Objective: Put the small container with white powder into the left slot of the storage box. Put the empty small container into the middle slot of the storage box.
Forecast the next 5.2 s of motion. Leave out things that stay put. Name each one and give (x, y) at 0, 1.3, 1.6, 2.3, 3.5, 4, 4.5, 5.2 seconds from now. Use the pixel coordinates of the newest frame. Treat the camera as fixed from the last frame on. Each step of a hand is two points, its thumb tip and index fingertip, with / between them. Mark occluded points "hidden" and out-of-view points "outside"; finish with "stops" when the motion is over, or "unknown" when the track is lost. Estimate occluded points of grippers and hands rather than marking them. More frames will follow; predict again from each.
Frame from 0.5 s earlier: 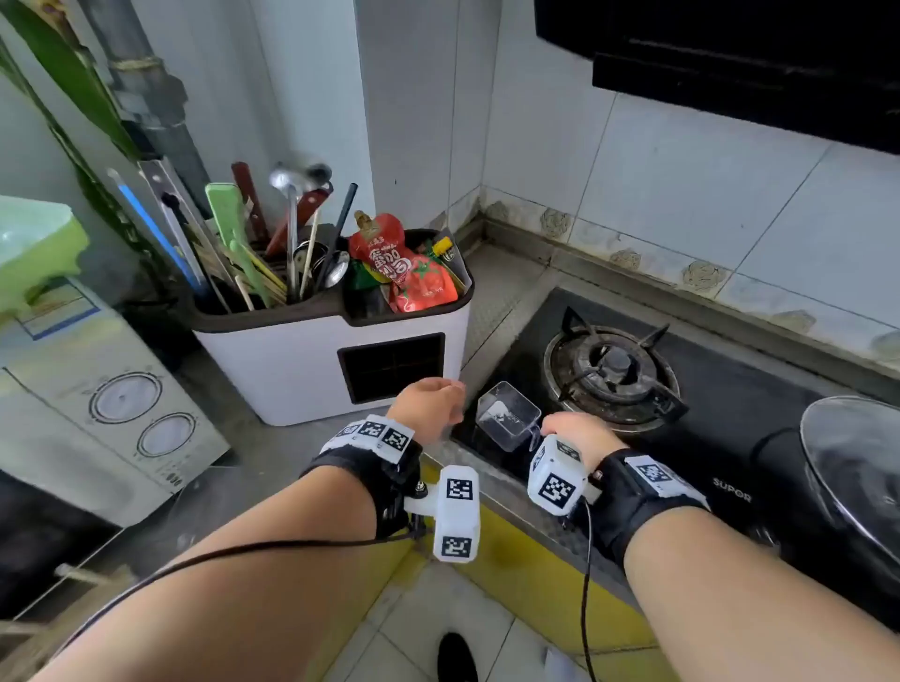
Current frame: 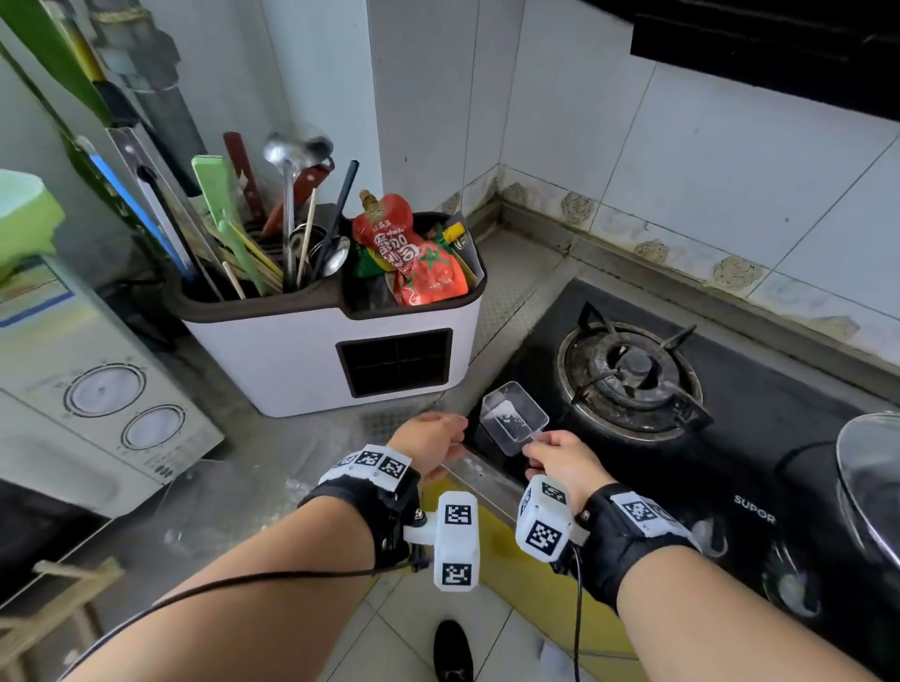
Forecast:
small clear plastic container: (513, 416) (426, 384) (427, 384) (424, 371) stops
small clear plastic container: hidden hidden hidden hidden (355, 437) (378, 397) (376, 392) (377, 374)
left hand: (465, 416)/(467, 420) (403, 394)/(411, 394) (405, 390)/(412, 391) (391, 379)/(405, 376) (337, 432)/(340, 446) (363, 400)/(364, 404) (357, 396)/(362, 395) (327, 403)/(335, 403)
right hand: (523, 446)/(527, 439) (412, 387)/(423, 388) (414, 387)/(426, 389) (420, 378)/(418, 375) (369, 441)/(372, 436) (392, 399)/(391, 403) (387, 392)/(384, 403) (393, 385)/(385, 381)

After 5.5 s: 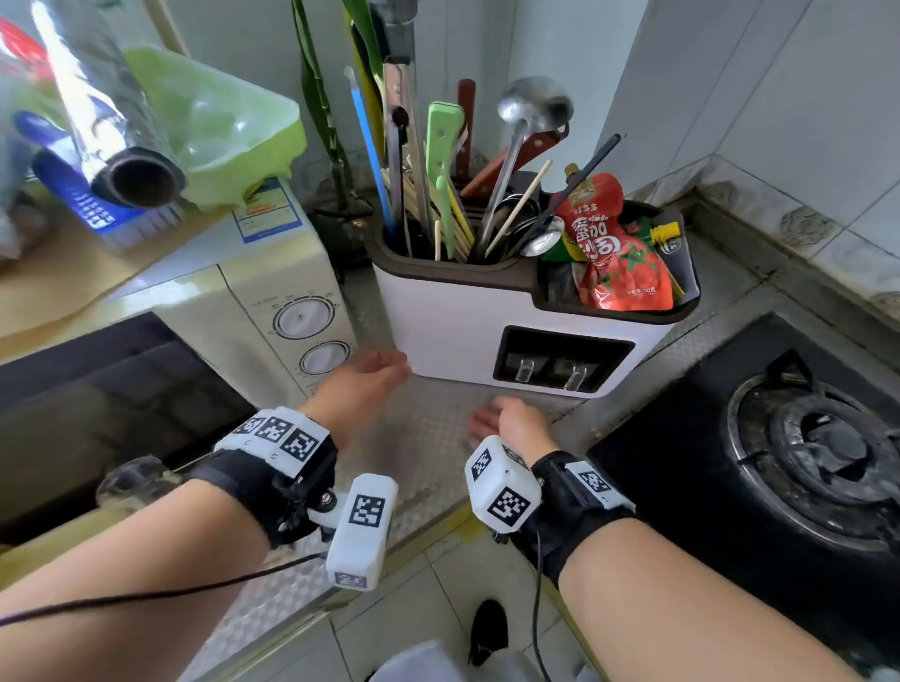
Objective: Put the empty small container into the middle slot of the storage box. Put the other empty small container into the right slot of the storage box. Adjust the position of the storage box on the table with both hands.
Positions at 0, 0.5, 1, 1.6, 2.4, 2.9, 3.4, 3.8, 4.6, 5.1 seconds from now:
small clear plastic container: (338, 442) (334, 451) (384, 457) (516, 404) (540, 365) (534, 360) (530, 354) (528, 354) (528, 354) hidden
white and brown storage box with utensils: (517, 318) (517, 318) (517, 318) (517, 318) (517, 318) (517, 318) (514, 320) (520, 317) (522, 311) (509, 281)
left hand: (410, 365)/(413, 359) (327, 417)/(328, 431) (373, 442)/(363, 460) (504, 393)/(498, 422) (526, 340)/(522, 374) (504, 349)/(512, 364) (435, 300)/(427, 327) (430, 259)/(409, 301) (462, 252)/(420, 269) (436, 208)/(421, 237)
right hand: (494, 404)/(481, 407) (367, 466)/(353, 454) (388, 472)/(413, 439) (509, 440)/(513, 439) (536, 388)/(539, 392) (530, 378)/(545, 380) (546, 359)/(541, 348) (706, 323)/(685, 322) (644, 304)/(663, 302) (598, 310)/(633, 318)

